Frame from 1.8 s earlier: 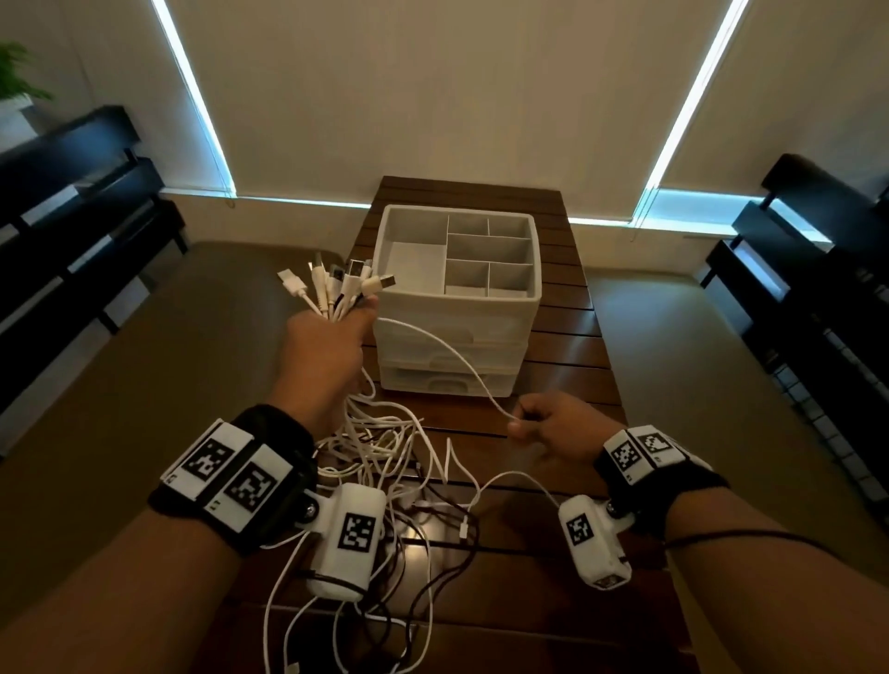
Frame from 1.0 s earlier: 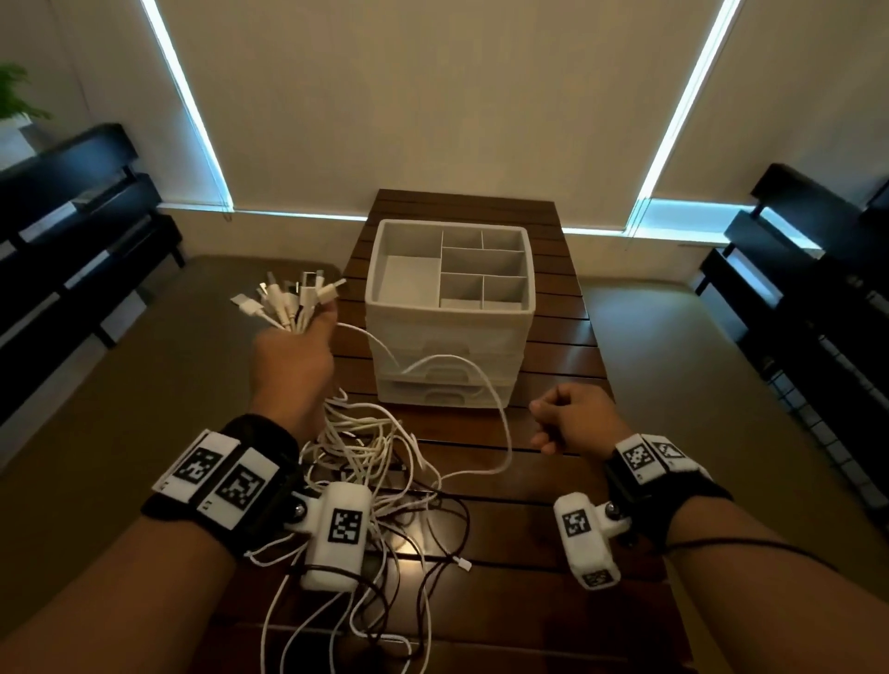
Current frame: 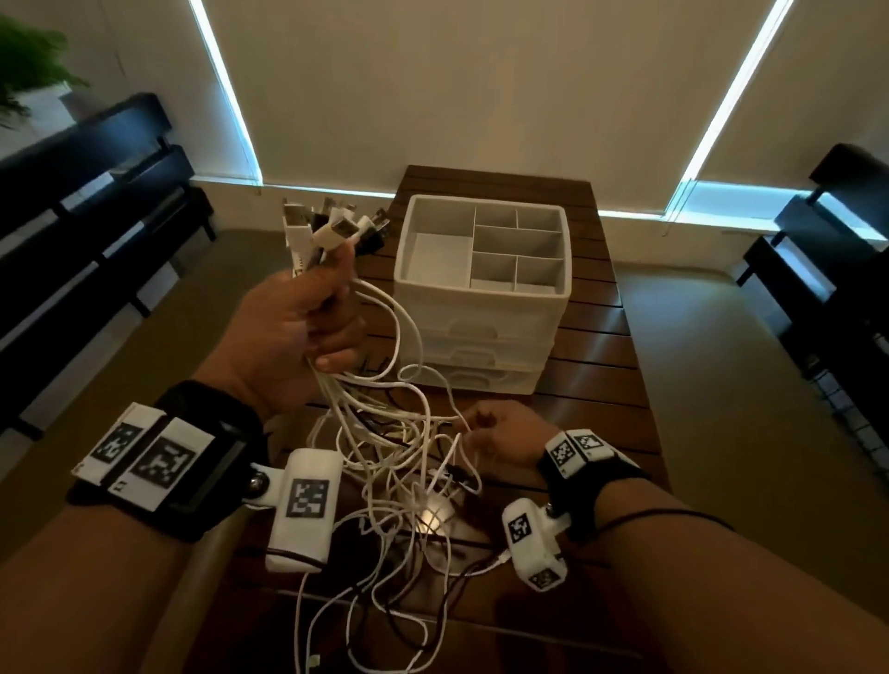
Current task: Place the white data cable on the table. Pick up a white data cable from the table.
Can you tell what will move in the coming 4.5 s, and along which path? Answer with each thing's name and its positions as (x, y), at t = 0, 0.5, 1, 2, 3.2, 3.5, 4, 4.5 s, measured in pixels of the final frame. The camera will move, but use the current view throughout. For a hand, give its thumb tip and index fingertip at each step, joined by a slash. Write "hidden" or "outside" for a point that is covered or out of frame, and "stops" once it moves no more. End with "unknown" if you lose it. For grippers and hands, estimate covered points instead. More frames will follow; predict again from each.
bundle of white and black data cables: (368, 414) (328, 403) (365, 431) (456, 264) (500, 417) (510, 388) (507, 333) (491, 272)
left hand: (349, 246)/(334, 297) (293, 232)/(292, 257) (406, 321)/(392, 341) (509, 75)/(472, 128) (563, 331)/(569, 328) (566, 279)/(561, 296) (583, 155)/(539, 208) outside/(393, 40)
right hand: (472, 439)/(454, 426) (609, 425)/(603, 430) (587, 331)/(584, 329) (403, 316)/(426, 226) (484, 273)/(485, 266) (508, 194)/(487, 163) (465, 378)/(458, 365) (498, 335)/(494, 300)

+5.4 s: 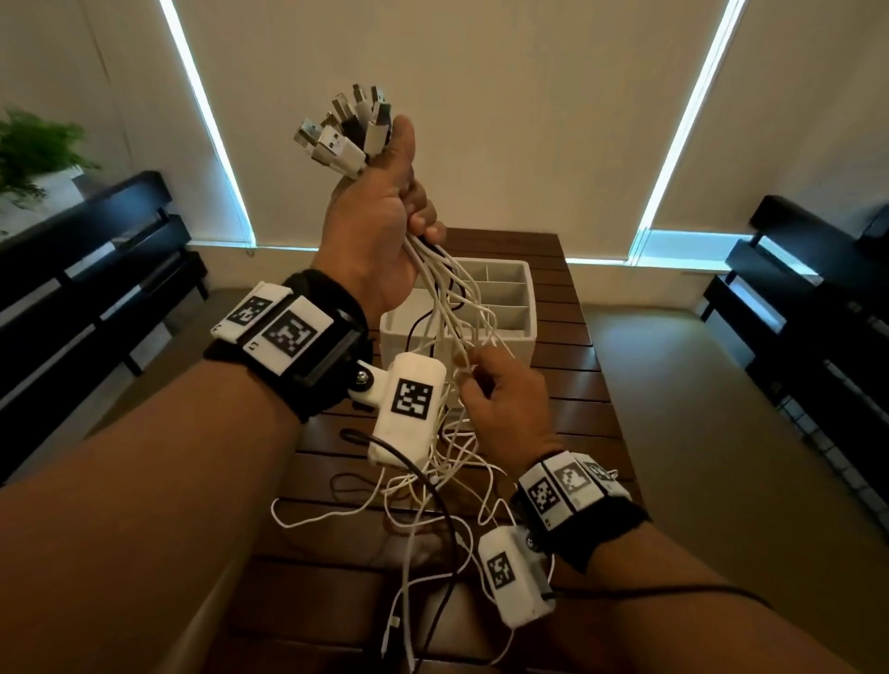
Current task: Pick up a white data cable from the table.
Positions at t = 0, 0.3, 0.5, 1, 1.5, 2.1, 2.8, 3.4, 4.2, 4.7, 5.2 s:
bundle of white and black data cables: (451, 320) (437, 321) (433, 344) (425, 346) (402, 346) (391, 366) (418, 383) (420, 430) (417, 449) (427, 458) (509, 397)
left hand: (411, 123)/(399, 194) (373, 119)/(364, 186) (362, 126)/(358, 192) (340, 135)/(339, 201) (325, 118)/(325, 183) (323, 130)/(313, 192) (397, 199)/(380, 244) (438, 308)/(445, 321) (309, 511)/(299, 531) (304, 469)/(303, 474) (425, 501)/(396, 507)
right hand: (457, 370)/(454, 365) (436, 424)/(452, 393) (460, 429)/(483, 442) (450, 412)/(446, 416) (525, 427)/(526, 446) (460, 420)/(458, 456) (500, 406)/(480, 350) (394, 375)/(397, 372) (415, 411)/(408, 410) (421, 404)/(414, 406) (489, 252)/(484, 257)

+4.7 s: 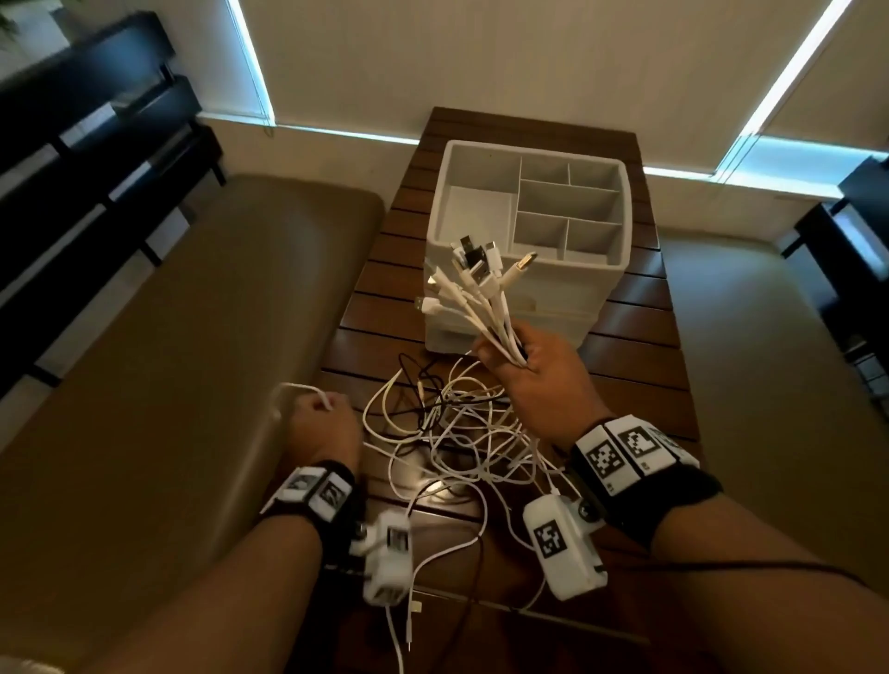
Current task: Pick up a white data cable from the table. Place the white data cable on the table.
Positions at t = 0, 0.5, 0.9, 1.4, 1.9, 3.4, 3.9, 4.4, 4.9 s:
bundle of white and black data cables: (475, 403) (609, 353) (600, 375) (606, 385) (574, 388) (557, 411) (570, 430) (581, 398) (527, 327)
left hand: (331, 396)/(330, 400) (471, 454)/(437, 458) (460, 583)/(446, 583) (518, 419)/(471, 440) (666, 231)/(622, 261) (608, 297)/(594, 324) (629, 353)/(626, 353) (604, 228)/(606, 256) (464, 54)/(479, 105)
right hand: (480, 344)/(470, 346) (635, 129)/(626, 136) (636, 178)/(625, 182) (604, 244)/(592, 242) (572, 290)/(549, 274) (575, 267)/(599, 256) (525, 304)/(529, 268) (553, 335)/(589, 167) (535, 387)/(538, 385)

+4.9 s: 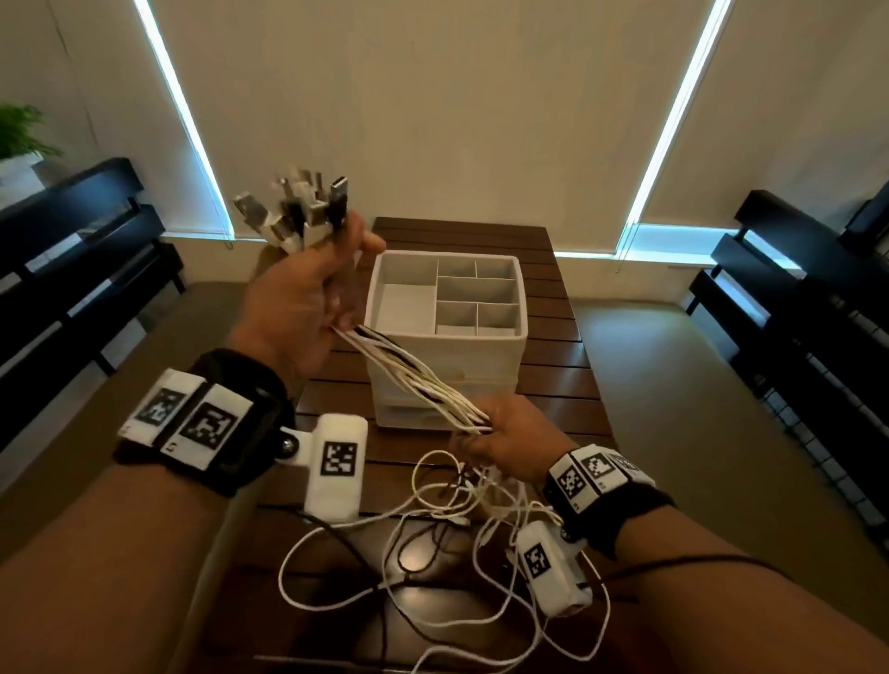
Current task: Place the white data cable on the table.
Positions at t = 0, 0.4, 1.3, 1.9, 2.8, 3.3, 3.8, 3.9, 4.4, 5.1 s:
bundle of white and black data cables: (431, 389) (433, 389) (388, 401) (452, 456) (422, 406) (408, 351) (398, 325) (400, 325) (403, 341) (386, 350)
left hand: (355, 220)/(369, 247) (415, 249)/(415, 243) (312, 152)/(295, 186) (456, 441)/(461, 415) (422, 380)/(423, 367) (387, 354)/(385, 336) (358, 300)/(360, 280) (364, 303)/(363, 283) (384, 294)/(380, 281) (354, 300)/(351, 289)
right hand: (454, 439)/(456, 438) (458, 431)/(457, 424) (509, 437)/(490, 430) (453, 416)/(452, 410) (442, 407)/(453, 337) (493, 422)/(493, 416) (525, 446)/(520, 459) (520, 465)/(524, 481) (511, 424)/(508, 423) (543, 405)/(533, 417)

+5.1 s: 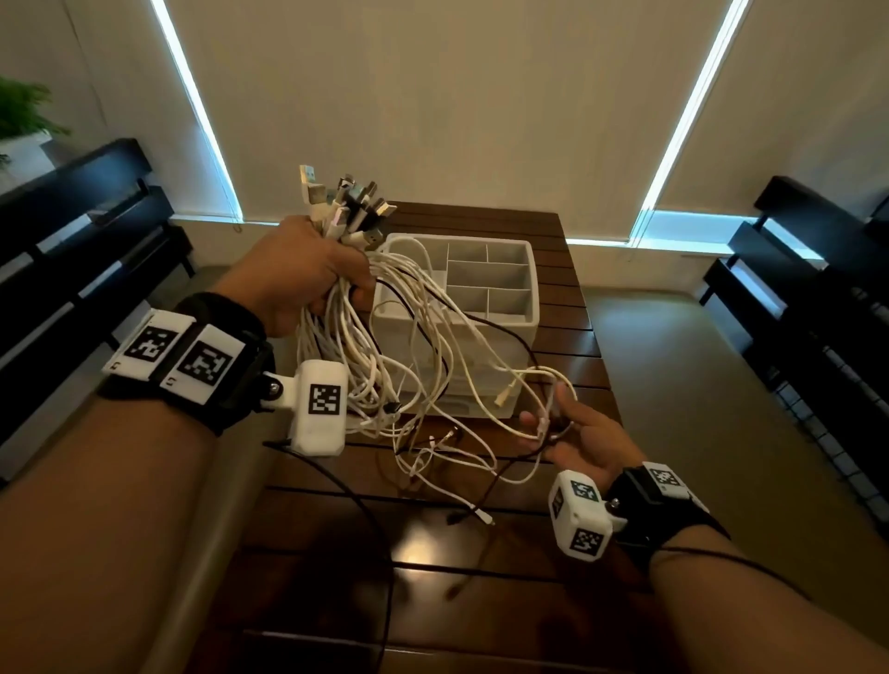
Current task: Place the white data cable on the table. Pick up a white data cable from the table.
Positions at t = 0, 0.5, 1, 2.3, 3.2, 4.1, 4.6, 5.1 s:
bundle of white and black data cables: (396, 333) (377, 308) (426, 356) (381, 273) (383, 292) (406, 312) (404, 281) (380, 246)
left hand: (364, 281)/(361, 270) (351, 247)/(351, 241) (433, 318)/(430, 308) (356, 207)/(345, 193) (362, 225)/(354, 216) (410, 254)/(410, 245) (387, 216)/(384, 207) (355, 174)/(342, 156)
right hand: (554, 393)/(544, 405) (604, 493)/(596, 500) (443, 350)/(442, 329) (533, 439)/(530, 446) (561, 441)/(562, 436) (493, 377)/(550, 314) (460, 374)/(463, 380) (505, 445)/(511, 457)

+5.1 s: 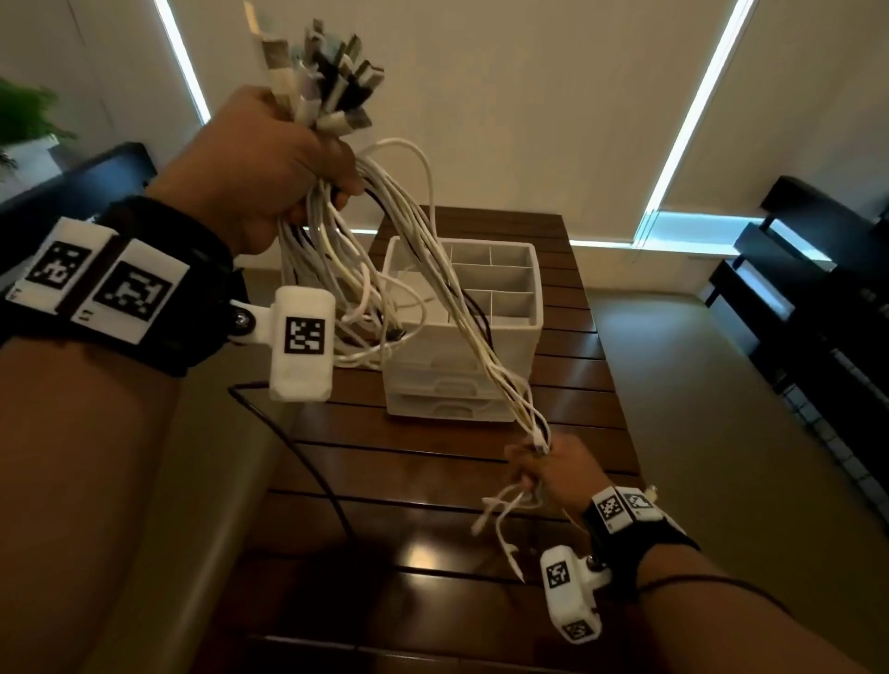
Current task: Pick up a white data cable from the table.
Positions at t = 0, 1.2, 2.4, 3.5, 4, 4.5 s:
bundle of white and black data cables: (382, 250) (408, 307) (444, 368) (422, 373) (416, 374) (409, 375)
left hand: (357, 179)/(344, 161) (396, 258)/(398, 242) (420, 101)/(369, 131) (366, 48)/(340, 114) unknown
right hand: (508, 449)/(514, 462) (500, 469)/(546, 454) (521, 392)/(520, 329) (545, 408)/(546, 403) unknown

